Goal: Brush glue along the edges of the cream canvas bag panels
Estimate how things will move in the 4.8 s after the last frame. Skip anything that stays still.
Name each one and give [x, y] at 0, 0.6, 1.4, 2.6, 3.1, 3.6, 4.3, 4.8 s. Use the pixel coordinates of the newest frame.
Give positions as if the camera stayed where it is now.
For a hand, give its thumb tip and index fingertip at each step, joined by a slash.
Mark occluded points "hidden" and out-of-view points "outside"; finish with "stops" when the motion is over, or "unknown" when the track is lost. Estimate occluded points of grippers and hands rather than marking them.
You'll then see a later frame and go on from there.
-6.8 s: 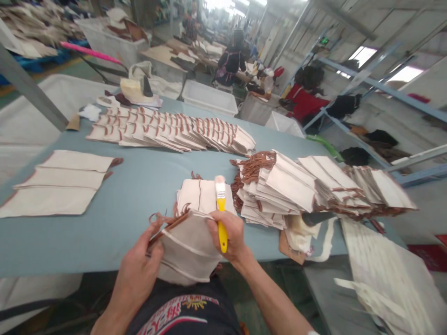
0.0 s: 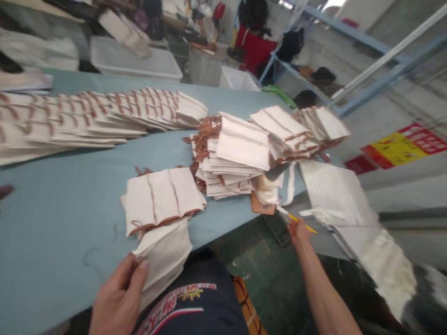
yellow-handled glue brush: [293, 219] [126, 275] outside outside [101, 308] [102, 309] hidden hidden
cream canvas bag panel with brown trim: hidden [67, 306] outside outside outside outside outside outside
right hand: [294, 204]/[291, 205] [126, 239]/[149, 251] outside/[54, 327] outside/[115, 296] [42, 300]/[126, 285] [51, 295]/[136, 268] unknown

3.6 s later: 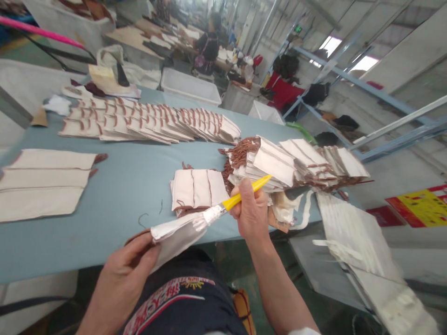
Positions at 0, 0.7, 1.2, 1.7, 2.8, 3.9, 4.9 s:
yellow-handled glue brush: [233, 202] [200, 210] [207, 202] [213, 205] [200, 193] [224, 175] [222, 229]
cream canvas bag panel with brown trim: [178, 238] [176, 240] [177, 241] [176, 235] [170, 219] [186, 229] [181, 220]
left hand: [160, 243]/[164, 242] [168, 242]/[169, 214] [169, 238]/[164, 220] [165, 232]/[163, 213] [163, 221]/[162, 202] [168, 229]/[168, 242] [163, 239]/[169, 242]
right hand: [242, 176]/[234, 198] [190, 211]/[193, 211] [206, 198]/[202, 201] [209, 213]/[204, 209] [191, 202]/[189, 195] [226, 171]/[212, 173] [223, 233]/[207, 235]

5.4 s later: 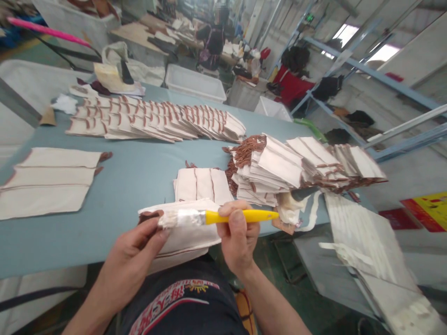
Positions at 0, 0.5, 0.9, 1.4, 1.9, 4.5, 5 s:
yellow-handled glue brush: [218, 218] [219, 227] [221, 235] [208, 204] [208, 182] [227, 214] [217, 213]
cream canvas bag panel with brown trim: [183, 233] [181, 236] [179, 246] [179, 234] [183, 231] hidden hidden
left hand: [175, 229]/[174, 229] [170, 223]/[176, 218] [176, 232]/[175, 219] [177, 230]/[173, 221] [174, 212]/[182, 209] unknown
right hand: [235, 208]/[218, 217] [211, 234]/[200, 232] [212, 242]/[200, 236] [204, 214]/[195, 210] [203, 184]/[193, 178] [229, 219]/[211, 216] [217, 220]/[207, 219]

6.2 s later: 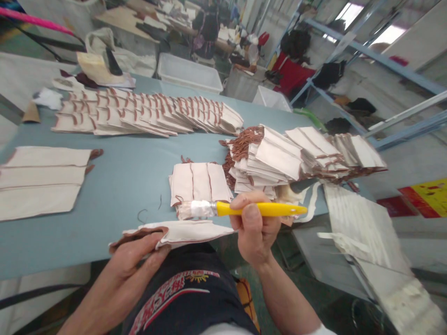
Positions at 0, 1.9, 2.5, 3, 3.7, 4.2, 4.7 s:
yellow-handled glue brush: [241, 209] [211, 206] [196, 204] [210, 213] [232, 200] [215, 253] [197, 229]
cream canvas bag panel with brown trim: [180, 236] [179, 222] [175, 227] [179, 224] [159, 211] [156, 218] [156, 221]
left hand: [168, 245]/[174, 245] [168, 215]/[175, 208] [165, 218]/[171, 208] [165, 221]/[169, 201] [151, 239]/[153, 254] [156, 245]/[160, 255] [151, 250]/[156, 263]
right hand: [250, 202]/[230, 207] [199, 209]/[188, 207] [194, 210]/[184, 211] [195, 225]/[191, 216] [232, 193]/[219, 202] [198, 245]/[187, 257] unknown

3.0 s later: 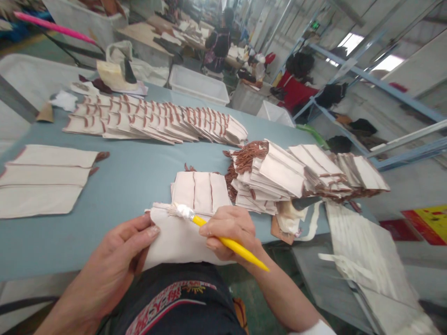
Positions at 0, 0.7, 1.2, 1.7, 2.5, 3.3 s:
yellow-handled glue brush: [217, 234] [240, 223] [222, 282] [202, 250] [187, 225] [97, 181]
cream canvas bag panel with brown trim: [182, 240] [161, 223] [158, 230] [157, 234] [143, 250] [47, 216]
left hand: [169, 237]/[172, 214] [151, 253]/[152, 271] [156, 261]/[159, 272] [150, 265]/[154, 281] [107, 256]/[131, 248] outside
right hand: [201, 247]/[197, 237] [241, 216]/[226, 223] [206, 274]/[192, 284] unknown

